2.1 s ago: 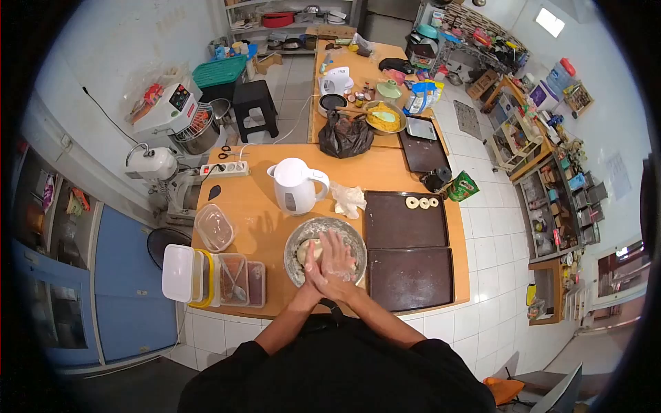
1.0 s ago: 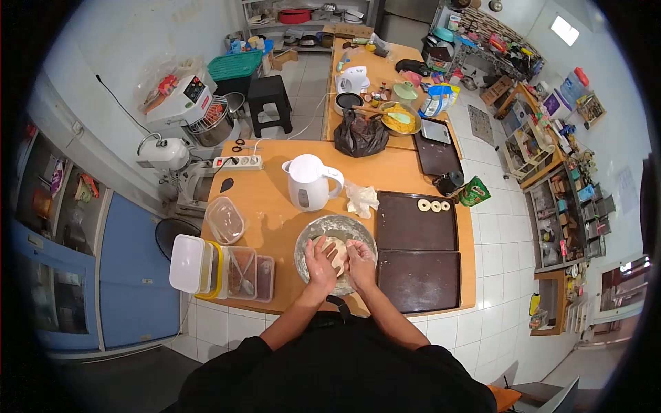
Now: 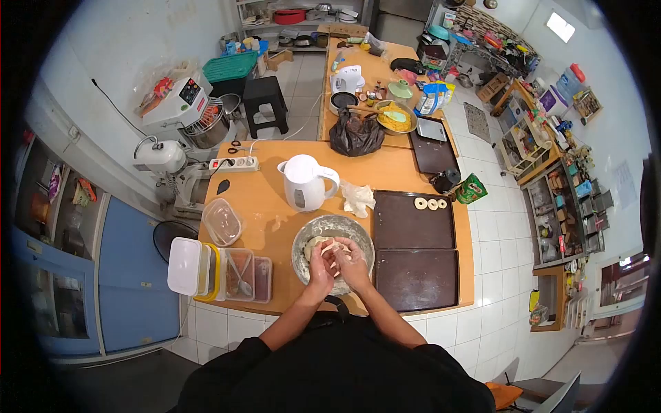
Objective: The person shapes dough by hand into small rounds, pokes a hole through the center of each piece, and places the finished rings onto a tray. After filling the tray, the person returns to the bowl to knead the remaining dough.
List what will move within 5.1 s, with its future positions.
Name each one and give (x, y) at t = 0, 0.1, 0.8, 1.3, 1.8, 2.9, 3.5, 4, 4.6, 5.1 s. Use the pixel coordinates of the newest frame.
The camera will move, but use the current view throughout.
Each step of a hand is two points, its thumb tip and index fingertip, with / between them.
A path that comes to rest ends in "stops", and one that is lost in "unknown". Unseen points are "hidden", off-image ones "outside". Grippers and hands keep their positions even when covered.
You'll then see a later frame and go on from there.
left hand: (317, 242)/(331, 240) (318, 242)/(333, 241) (332, 245)/(341, 244) (334, 244)/(337, 241) (328, 237)/(341, 228) (310, 233)/(337, 223) (306, 227)/(336, 213) (308, 228)/(332, 209) (305, 216)/(349, 201) (309, 207)/(344, 191)
right hand: (338, 244)/(334, 243) (338, 245)/(336, 243) (349, 242)/(361, 225) (348, 237)/(353, 221) (321, 254)/(331, 223) (331, 248)/(337, 217) (321, 250)/(327, 220) (321, 249)/(325, 213) (327, 242)/(324, 201) (307, 217)/(323, 178)

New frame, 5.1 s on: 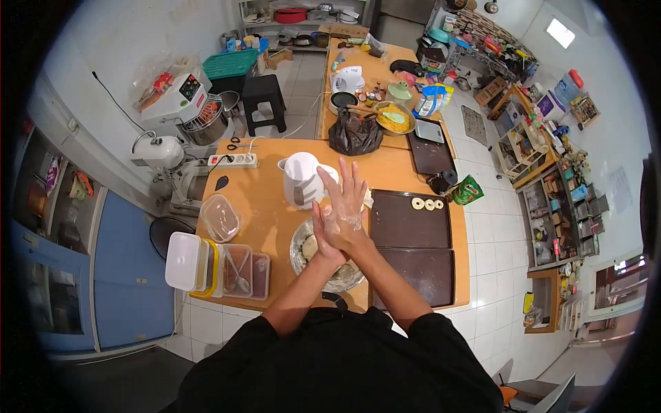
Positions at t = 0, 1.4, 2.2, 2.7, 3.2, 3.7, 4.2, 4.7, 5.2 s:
small dough piece: hidden (336, 259) (331, 247) (341, 263) (341, 275) (347, 279) hidden hidden hidden
left hand: (310, 203)/(344, 188) (303, 223)/(341, 213) (300, 217)/(339, 211) (312, 222)/(348, 217) (308, 232)/(346, 220) (322, 235)/(363, 229) (328, 236)/(364, 232) (329, 238)/(358, 228) (331, 242)/(365, 235)
right hand: (310, 212)/(327, 173) (327, 209)/(323, 209) (341, 198)/(335, 204) (321, 227)/(325, 224) (329, 237)/(338, 225) (333, 244)/(346, 228) (337, 250)/(335, 240) (326, 250)/(326, 240) (325, 255)/(326, 241)

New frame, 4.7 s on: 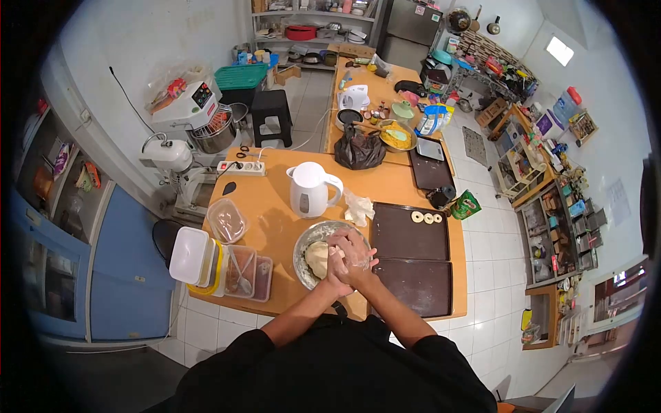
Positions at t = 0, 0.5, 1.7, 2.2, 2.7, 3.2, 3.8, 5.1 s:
left hand: (333, 239)/(361, 232) (335, 243)/(366, 239) (319, 236)/(356, 232) (306, 227)/(348, 223) (299, 227)/(338, 219) (301, 232)/(336, 223) (307, 233)/(342, 228) (314, 234)/(333, 226)
right hand: (331, 248)/(331, 238) (330, 252)/(331, 239) (331, 253)/(334, 236) (347, 258)/(347, 248) (337, 275)/(337, 258) (336, 278)/(334, 259) (339, 283)/(340, 265) (338, 279)/(338, 262)

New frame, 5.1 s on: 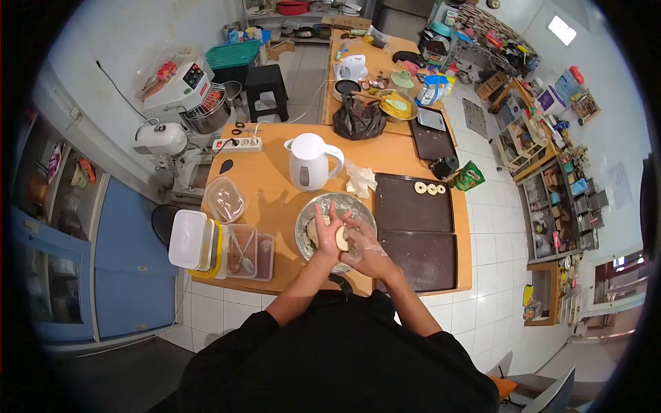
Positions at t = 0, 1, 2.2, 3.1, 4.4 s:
small dough piece: (342, 239) (354, 226) (350, 232) (349, 228) (349, 221)
left hand: (316, 207)/(335, 198) (350, 230)/(352, 227) (341, 222)/(349, 225) (344, 231)/(345, 220) (342, 218)/(347, 215)
right hand: (343, 254)/(343, 236) (361, 228)/(350, 226) (358, 219)/(348, 223) (355, 225)/(355, 215) (361, 224)/(360, 214)

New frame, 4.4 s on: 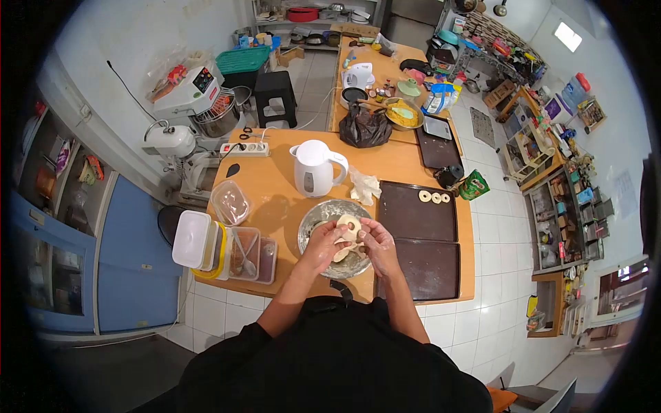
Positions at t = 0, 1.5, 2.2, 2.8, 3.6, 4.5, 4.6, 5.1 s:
right hand: (361, 230)/(361, 220) (356, 235)/(351, 230) (360, 233)/(354, 225) (359, 235)/(365, 210) (363, 227)/(361, 215) (360, 225)/(359, 216) (358, 227)/(356, 218) (351, 237)/(350, 226)

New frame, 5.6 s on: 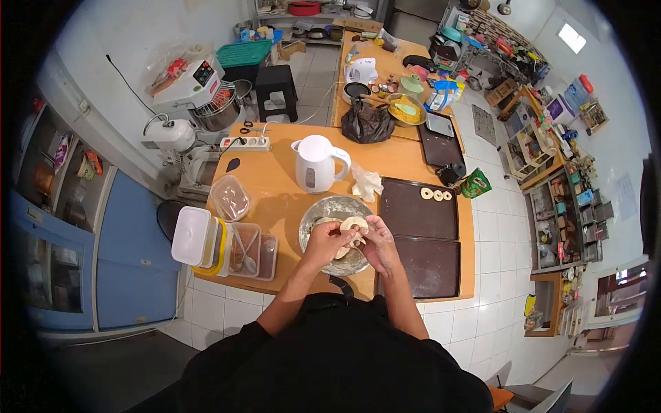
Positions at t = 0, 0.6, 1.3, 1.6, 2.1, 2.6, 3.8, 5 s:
small dough piece: (354, 227) (355, 232) (351, 230) (352, 230) (352, 233) (353, 232) (350, 239) (410, 195)
left hand: (353, 231)/(353, 228) (339, 221)/(352, 222) (350, 232)/(351, 225) (349, 232)/(347, 218) (340, 219)/(348, 216) (339, 219)/(344, 218) (341, 231)/(343, 218) (406, 190)/(402, 184)
right hand: (364, 226)/(367, 217) (370, 225)/(367, 215) (354, 233)/(356, 218) (356, 233)/(360, 219) (364, 224)/(359, 218) (368, 223)/(363, 216) (362, 235)/(361, 223) (416, 198)/(418, 190)

